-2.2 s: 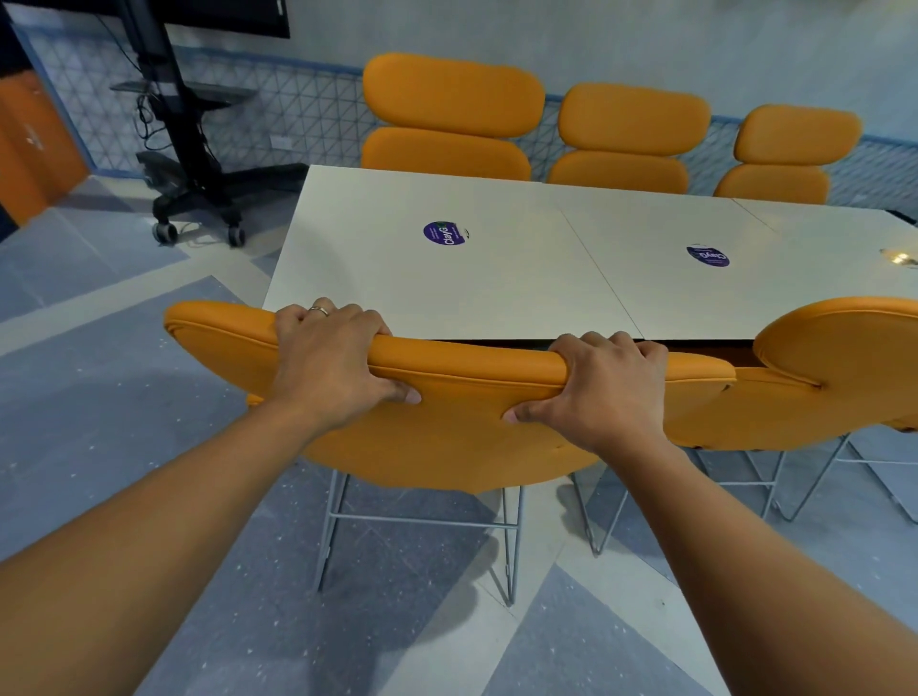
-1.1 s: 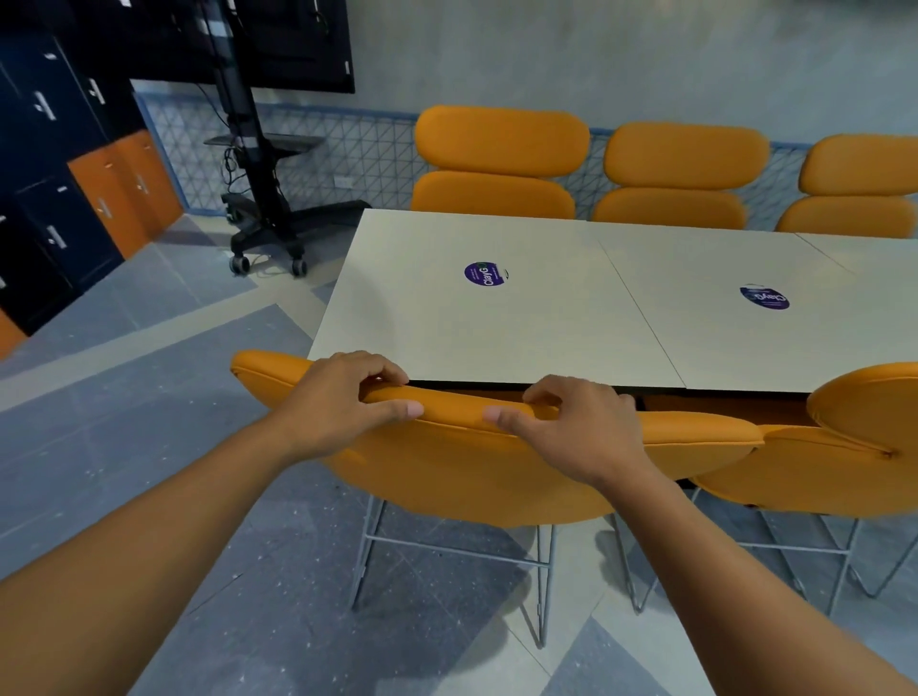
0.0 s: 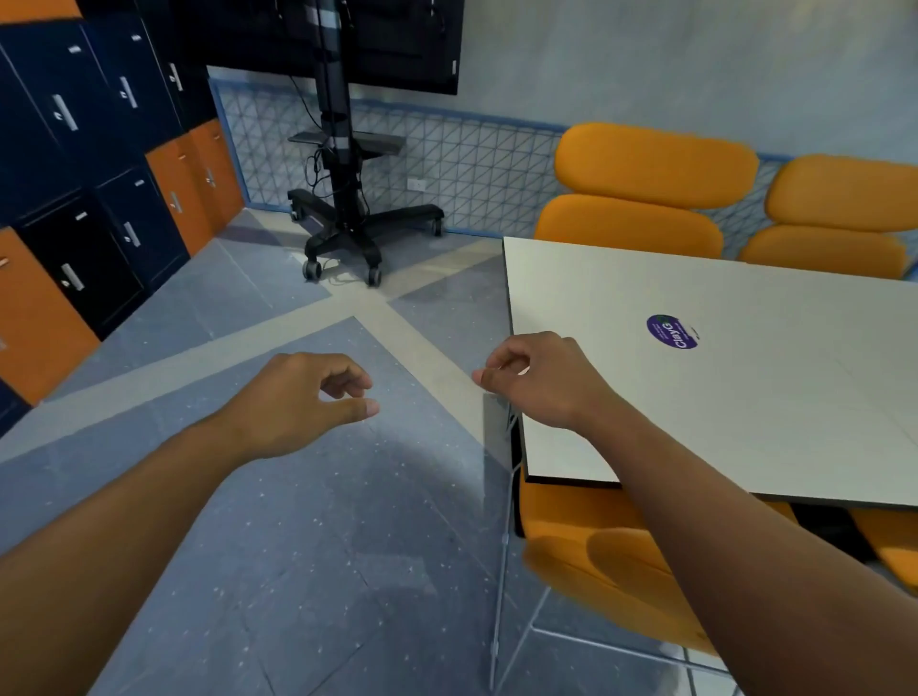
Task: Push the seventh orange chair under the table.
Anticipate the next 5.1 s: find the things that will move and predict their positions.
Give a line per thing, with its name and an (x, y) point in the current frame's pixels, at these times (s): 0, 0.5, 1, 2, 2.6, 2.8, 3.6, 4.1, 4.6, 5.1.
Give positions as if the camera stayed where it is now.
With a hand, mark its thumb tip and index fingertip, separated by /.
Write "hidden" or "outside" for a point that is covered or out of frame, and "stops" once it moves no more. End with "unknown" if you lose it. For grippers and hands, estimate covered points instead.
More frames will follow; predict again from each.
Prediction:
orange padded chair: (645, 189) (645, 189) (645, 189) (645, 189) (645, 189) (645, 189) (645, 189) (645, 189) (606, 204) (610, 196)
left hand: (377, 406)/(372, 387) (371, 289)/(368, 283) (381, 208)/(381, 205) (428, 142)/(433, 140) (491, 121)/(495, 121) (504, 119)/(508, 119) (549, 102)/(556, 104) (584, 107)/(593, 110) (609, 115)/(625, 116) (617, 128)/(638, 120)
right hand: (472, 367)/(486, 374) (426, 282)/(435, 291) (429, 221)/(437, 224) (457, 152)/(468, 154) (505, 132)/(516, 134) (514, 130)/(525, 132) (576, 95)/(589, 101) (609, 117)/(632, 115) (609, 132)/(623, 133) (610, 131)/(608, 131)

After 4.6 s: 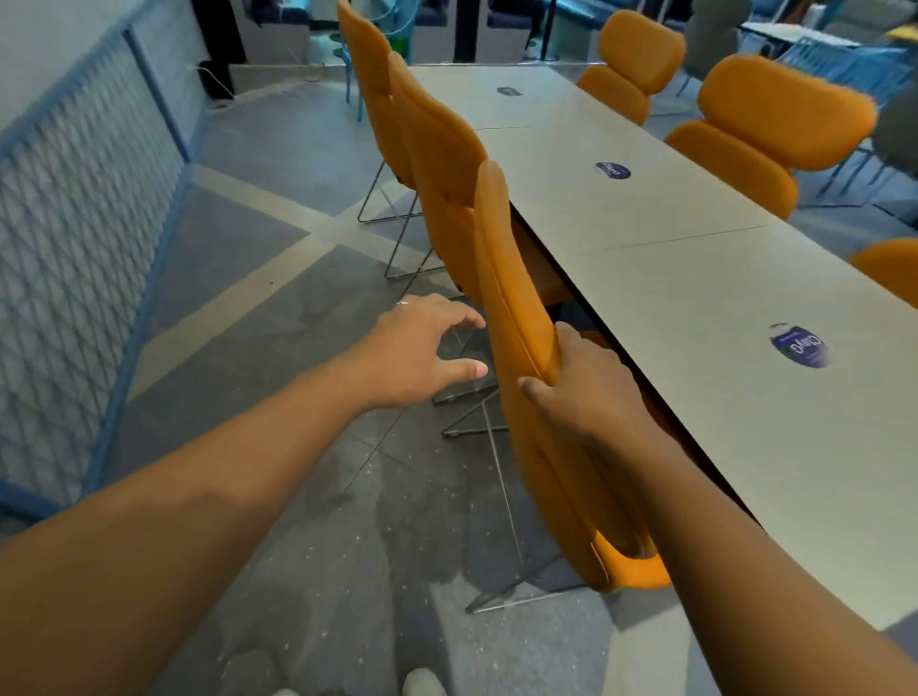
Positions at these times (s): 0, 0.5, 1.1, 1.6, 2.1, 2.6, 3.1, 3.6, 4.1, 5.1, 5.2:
orange padded chair: (552, 416) (550, 409) (554, 401) (549, 397) (555, 401) (570, 414) (579, 427) (569, 430) (567, 441) (587, 447) (587, 446)
left hand: (489, 365)/(486, 319) (503, 352)/(536, 290) (500, 326)/(550, 271) (502, 323)/(538, 287) (480, 290)/(541, 258) (498, 291)/(529, 255) (509, 316)/(528, 274) (494, 314)/(516, 273) (492, 323)/(513, 284) (520, 333)/(544, 289) (521, 331)/(547, 289)
right hand: (512, 378)/(546, 338) (516, 372)/(560, 375) (509, 367)/(562, 370) (508, 363)/(566, 371) (502, 347)/(577, 360) (533, 362)/(599, 381) (556, 398)/(617, 423) (531, 392)/(597, 424) (531, 415)/(588, 449) (568, 421)/(634, 447) (568, 419)/(641, 442)

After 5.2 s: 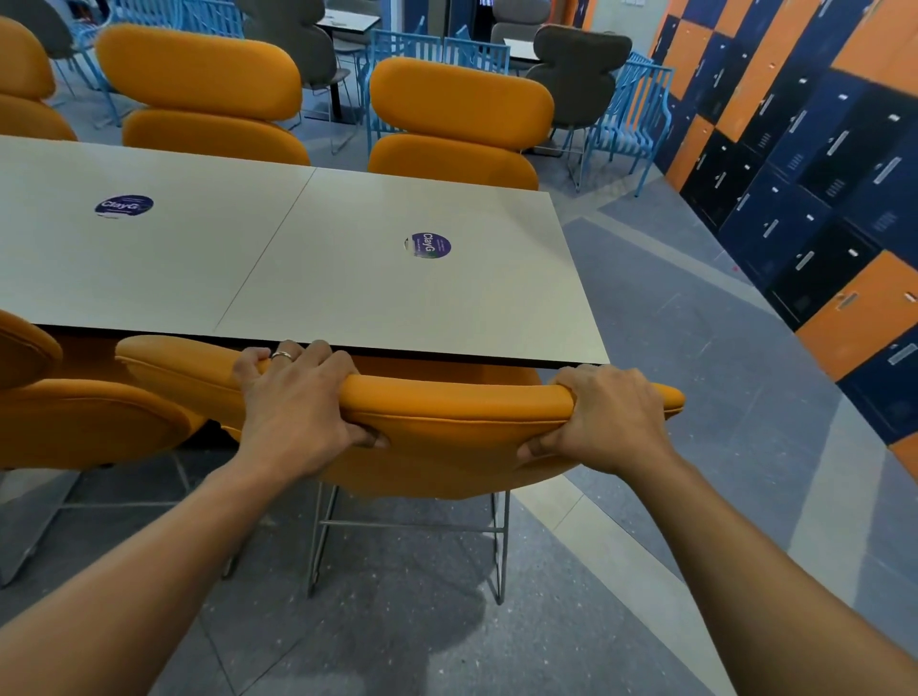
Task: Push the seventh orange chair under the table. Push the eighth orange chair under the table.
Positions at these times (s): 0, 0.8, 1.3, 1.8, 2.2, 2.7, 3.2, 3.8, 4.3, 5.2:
orange padded chair: (423, 433) (423, 429) (442, 423) stops
orange padded chair: (55, 399) (55, 399) (55, 399) (55, 399) (55, 399) outside outside outside outside outside
left hand: (391, 436)/(354, 379) (343, 421)/(333, 371) outside outside outside outside outside outside outside outside
right hand: (513, 445)/(548, 401) (479, 411)/(494, 376) (134, 504)/(160, 460) outside outside outside outside outside outside outside

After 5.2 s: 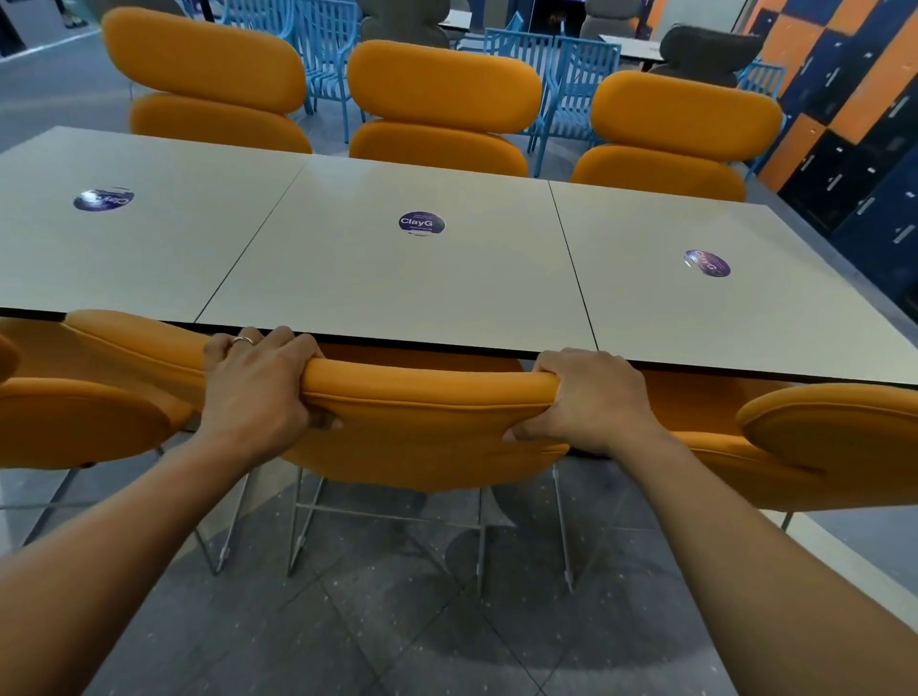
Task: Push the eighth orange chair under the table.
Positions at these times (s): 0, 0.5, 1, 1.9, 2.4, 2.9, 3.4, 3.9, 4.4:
orange padded chair: (402, 419) (400, 423) (405, 427) (413, 430) (387, 436) (157, 397) stops
orange padded chair: (65, 409) (65, 409) (65, 409) (65, 409) (65, 409) (65, 409) (65, 409) outside outside
left hand: (345, 418)/(321, 368) (362, 427)/(335, 380) (366, 431)/(335, 382) (368, 436)/(353, 368) (251, 435)/(260, 375) outside outside outside outside
right hand: (501, 433)/(537, 391) (513, 437)/(550, 394) (520, 441)/(554, 397) (522, 444)/(546, 384) (422, 409)/(447, 378) (5, 486)/(63, 450) outside outside outside

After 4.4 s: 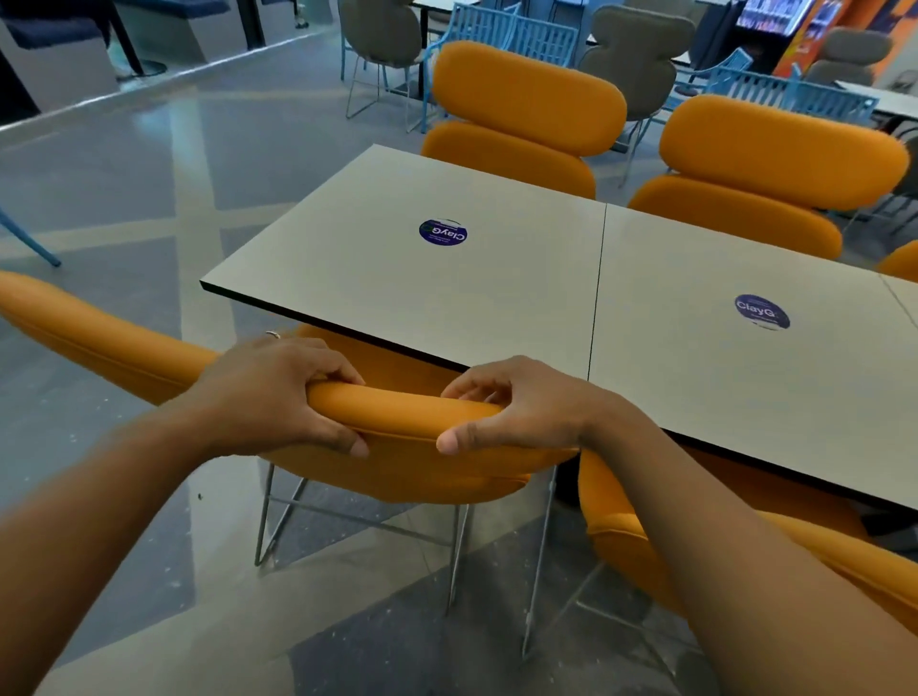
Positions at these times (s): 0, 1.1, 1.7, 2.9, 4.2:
orange padded chair: (366, 428) (303, 415) (307, 419) (296, 432) (283, 414)
left hand: (372, 449)/(369, 384) (226, 431)/(212, 361) (222, 430)/(197, 365) (212, 441)/(184, 381) (186, 406)/(178, 341)
right hand: (444, 435)/(438, 390) (369, 445)/(438, 405) (350, 446)/(439, 417) (331, 477)/(438, 456) (296, 445)/(401, 421)

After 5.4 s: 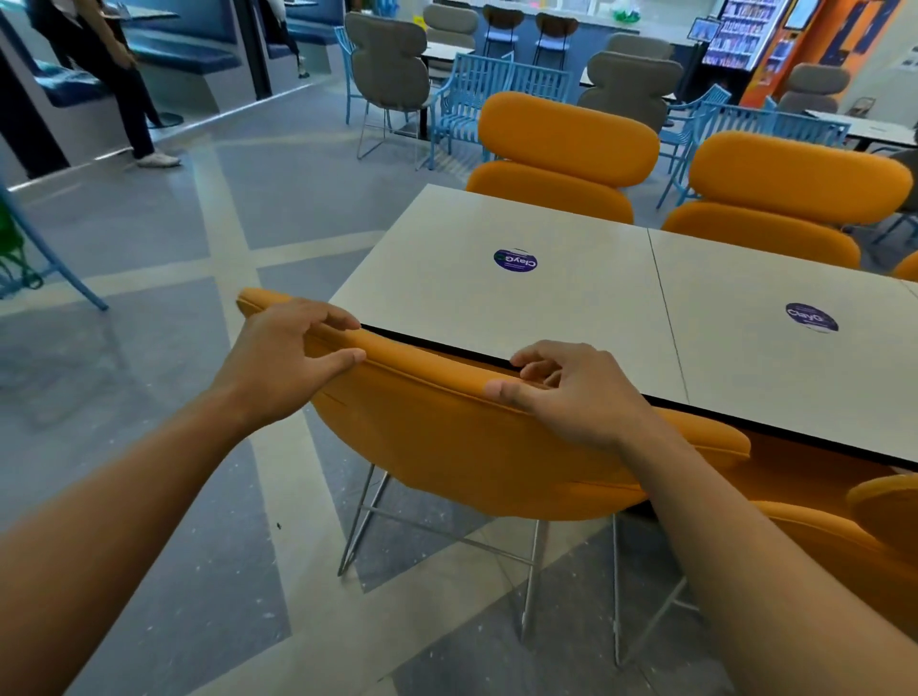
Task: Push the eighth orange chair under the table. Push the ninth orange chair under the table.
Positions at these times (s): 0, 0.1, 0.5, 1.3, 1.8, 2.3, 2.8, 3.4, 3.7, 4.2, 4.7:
left hand: (364, 346)/(356, 316) (316, 335)/(312, 307) (144, 310)/(151, 284) (191, 212)/(197, 198) (229, 178)/(236, 170) (218, 137)/(228, 135) (269, 124)/(278, 121) (343, 110)/(356, 105) (368, 109)/(382, 104) (405, 91)/(419, 90) (459, 91)/(472, 90)
right hand: (487, 380)/(506, 354) (438, 357)/(461, 334) (286, 292)/(326, 276) (279, 213)/(303, 211) (291, 193)/(309, 193) (268, 153)/(285, 154) (305, 137)/(323, 135) (366, 121)/(385, 120) (389, 113)/(409, 115) (420, 98)/(440, 100) (469, 104)/(486, 108)

